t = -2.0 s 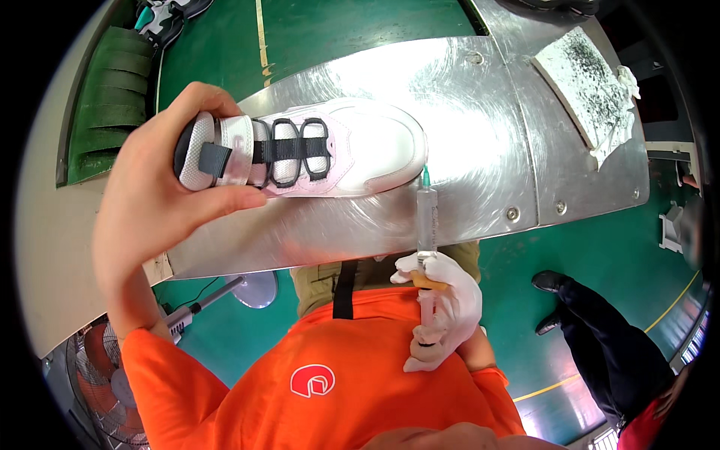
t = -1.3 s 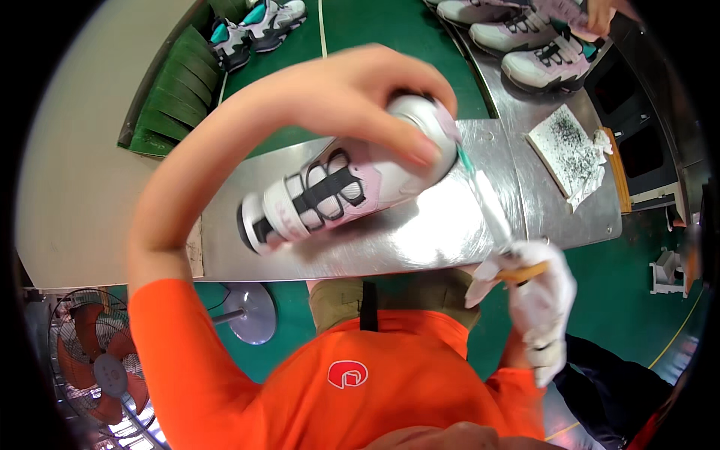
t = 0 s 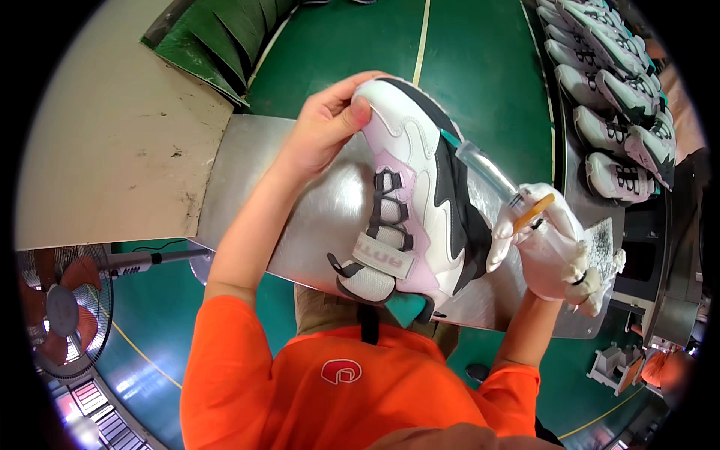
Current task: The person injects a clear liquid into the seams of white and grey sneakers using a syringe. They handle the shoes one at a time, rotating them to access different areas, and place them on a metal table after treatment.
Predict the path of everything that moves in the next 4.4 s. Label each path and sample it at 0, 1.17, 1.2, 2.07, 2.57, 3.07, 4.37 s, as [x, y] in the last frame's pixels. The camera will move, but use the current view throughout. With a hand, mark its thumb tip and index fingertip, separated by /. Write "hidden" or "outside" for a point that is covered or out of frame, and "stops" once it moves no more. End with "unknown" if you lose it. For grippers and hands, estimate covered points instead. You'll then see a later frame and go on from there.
clear syringe with green needle: [493, 178] [555, 295] [555, 295] [567, 297] [602, 302] [572, 300] [507, 295]
white, pink and grey sneaker: [411, 197] outside outside outside outside hidden hidden
white, pink and grey sneaker: [621, 179] [621, 179] [621, 179] [621, 179] [392, 245] [368, 232] [359, 244]
left hand: [365, 103]/[391, 80] [555, 49]/[542, 75] [583, 66]/[569, 101] [440, 324]/[444, 320] [357, 314]/[390, 297] [333, 283]/[350, 281] [332, 289]/[344, 288]
right hand: [564, 247]/[511, 186] [524, 288]/[569, 292] [523, 286]/[568, 289] [547, 305]/[573, 276] [584, 308]/[601, 287] [561, 322]/[571, 298] [573, 350]/[528, 304]

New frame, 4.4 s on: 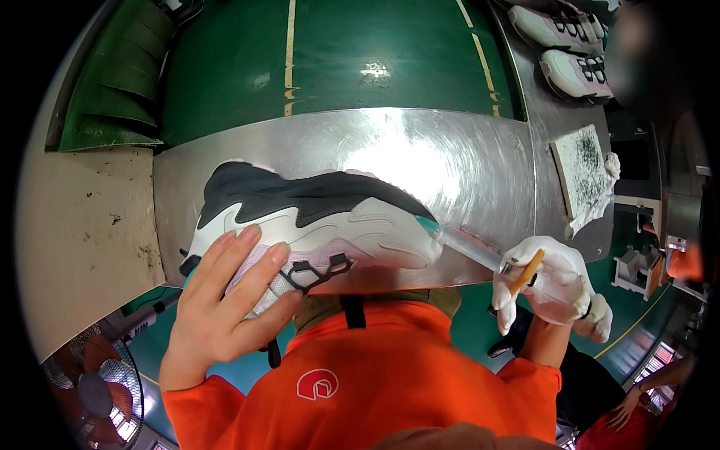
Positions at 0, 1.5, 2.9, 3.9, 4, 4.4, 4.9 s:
clear syringe with green needle: [477, 250] [435, 233] [438, 159] [417, 142] [434, 135] [563, 206] [546, 242]
white, pink and grey sneaker: [315, 231] [345, 190] [356, 193] [342, 177] [346, 173] [343, 5] outside
left hand: [277, 298]/[284, 295] [259, 262]/[281, 201] [270, 121]/[303, 41] [240, 88]/[272, 82] [243, 84]/[275, 79] outside outside
right hand: [576, 307]/[510, 253] [434, 357]/[440, 269] [626, 363]/[477, 160] [528, 198]/[458, 144] [558, 207]/[475, 141] [528, 212]/[574, 189] [506, 250]/[562, 226]

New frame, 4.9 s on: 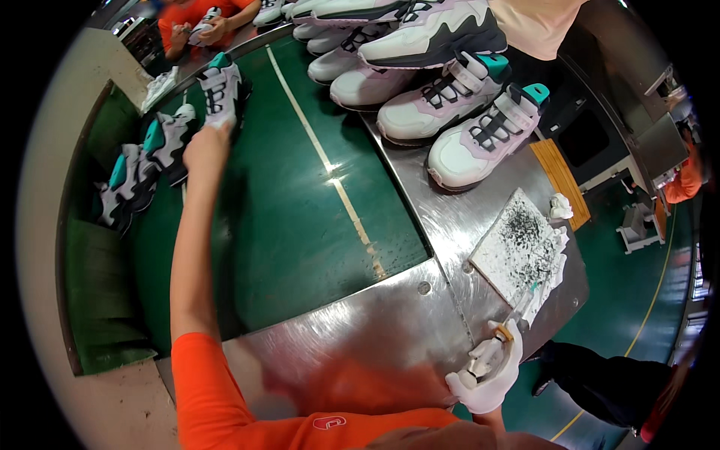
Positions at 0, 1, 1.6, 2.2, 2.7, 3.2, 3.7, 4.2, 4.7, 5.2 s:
clear syringe with green needle: [495, 343] [475, 339] [492, 347] [483, 347] [482, 338] [510, 299] [535, 292] [397, 417] [388, 413] [383, 425]
white, pink and grey sneaker: [222, 94] [203, 113] [203, 113] [251, 75] [253, 102] stops
white, pink and grey sneaker: [484, 141] [297, 348] [344, 361] [344, 361] [344, 361] [266, 397] [283, 385] [303, 395] stops
white sneaker with black heel: [167, 141] [167, 141] [165, 165] [211, 115] [179, 157] stops
white sneaker with black heel: [166, 149] [166, 149] [166, 149] [224, 98] [213, 131] stops
left hand: [238, 114]/[220, 132] [308, 426]/[312, 398] [135, 181]/[130, 173] [212, 118]/[185, 115] [278, 395]/[310, 357] outside outside outside stops
right hand: [454, 369]/[509, 318] [441, 353]/[483, 313] [464, 358]/[505, 321] [455, 360]/[498, 321] [443, 354]/[492, 311] [490, 324]/[507, 279] [518, 323]/[531, 273] outside/[422, 416] outside/[413, 412] outside/[414, 424]

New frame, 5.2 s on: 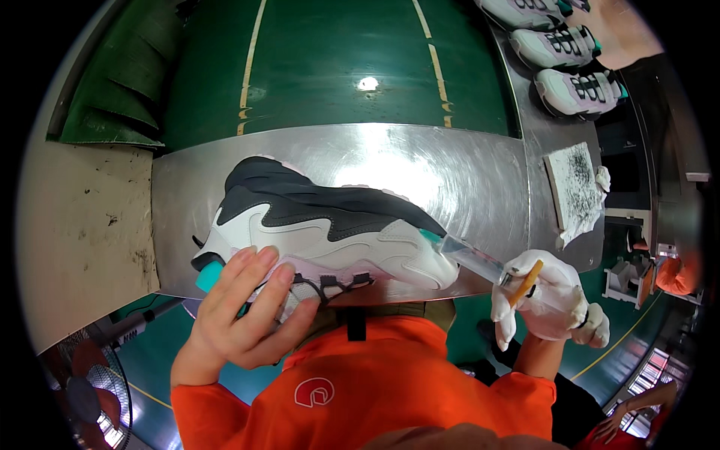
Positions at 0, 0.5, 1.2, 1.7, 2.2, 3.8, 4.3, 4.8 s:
clear syringe with green needle: [476, 260] [490, 269] [487, 280] [491, 294] [463, 256] [559, 248] [383, 123] [405, 139]
white, pink and grey sneaker: [326, 238] [327, 242] [328, 251] [332, 246] [361, 213] [402, 239] [327, 196] [328, 183]
left hand: [294, 303]/[308, 301] [296, 303]/[309, 300] [310, 319]/[322, 314] [315, 316]/[327, 309] [298, 279]/[319, 232] [462, 191]/[474, 82] [241, 100]/[264, 69] [239, 94]/[262, 81]
right hand: [561, 309]/[506, 268] [578, 324]/[512, 273] [555, 350]/[506, 287] [543, 397]/[496, 297] [460, 386]/[463, 288] [575, 370]/[545, 283] [565, 258]/[435, 121] [529, 233]/[444, 147]

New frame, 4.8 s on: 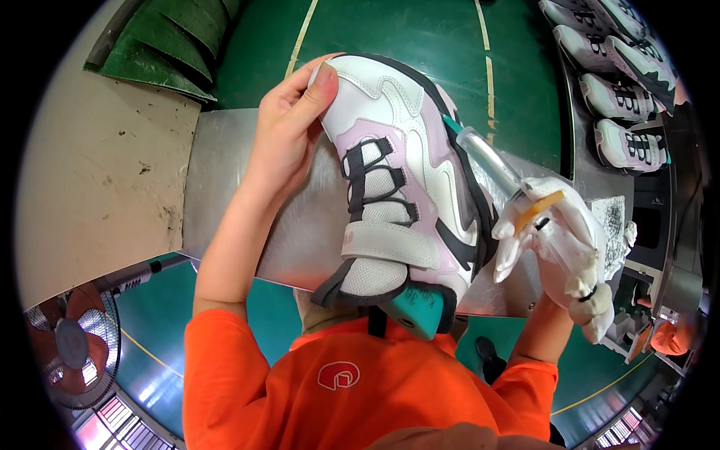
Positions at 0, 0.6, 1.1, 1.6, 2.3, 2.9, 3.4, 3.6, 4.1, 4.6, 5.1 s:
clear syringe with green needle: [492, 164] [511, 183] [561, 281] [540, 313] [572, 277] [579, 255] [586, 274] [592, 285] [574, 298] [515, 285] [599, 250]
white, pink and grey sneaker: [405, 186] [408, 186] outside outside outside stops
white, pink and grey sneaker: [630, 147] [630, 147] [630, 147] [630, 147] [628, 148] [584, 174] [536, 318] [513, 323] [388, 258] [376, 253] [401, 258]
left hand: [329, 68]/[350, 60] [336, 66]/[357, 68] outside outside [592, 126]/[568, 112] [526, 200]/[516, 124] [464, 226]/[539, 212] [372, 231]/[408, 232] [331, 305]/[340, 310] stops
right hand: [581, 281]/[519, 179] [593, 273]/[535, 189] [519, 284]/[573, 269] [558, 303]/[542, 301] [523, 281]/[574, 271] [551, 245]/[590, 241] [563, 279]/[589, 258] [572, 295]/[600, 267] [577, 326]/[579, 279] [597, 350]/[542, 290] [575, 296]/[592, 261]

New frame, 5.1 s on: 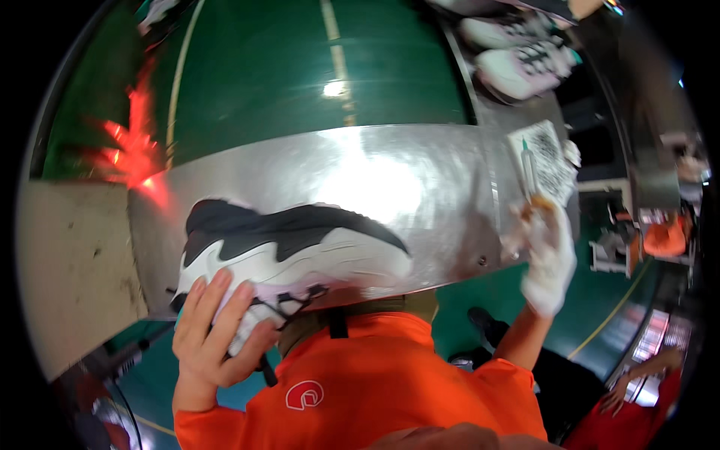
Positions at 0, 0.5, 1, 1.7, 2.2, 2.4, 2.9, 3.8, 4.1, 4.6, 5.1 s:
clear syringe with green needle: [531, 180] [541, 202] [539, 220] [451, 228] [421, 231] [420, 232] [440, 245] [450, 267] [444, 271] [410, 244] [392, 247]
white, pink and grey sneaker: [290, 256] [324, 270] [299, 269] [280, 249] [268, 253] [273, 254] [299, 254] [324, 272] [320, 271] [354, 213] [386, 187]
left hand: [266, 323]/[267, 322] [252, 316]/[252, 299] [254, 311]/[260, 302] [264, 312]/[266, 311] [268, 312]/[267, 315] [268, 313]/[267, 317] [270, 323]/[270, 311] [280, 335]/[289, 327] [278, 329]/[285, 316] [253, 279]/[254, 214] [245, 279]/[270, 185]
right hand: [520, 236]/[531, 194] [573, 266]/[561, 257] [533, 264]/[548, 219] [591, 276]/[484, 221] [566, 264]/[451, 225] [564, 268]/[446, 226] [550, 271]/[466, 238] [531, 327]/[465, 264] [512, 364]/[455, 277] [432, 368]/[418, 273] [406, 358]/[395, 279]

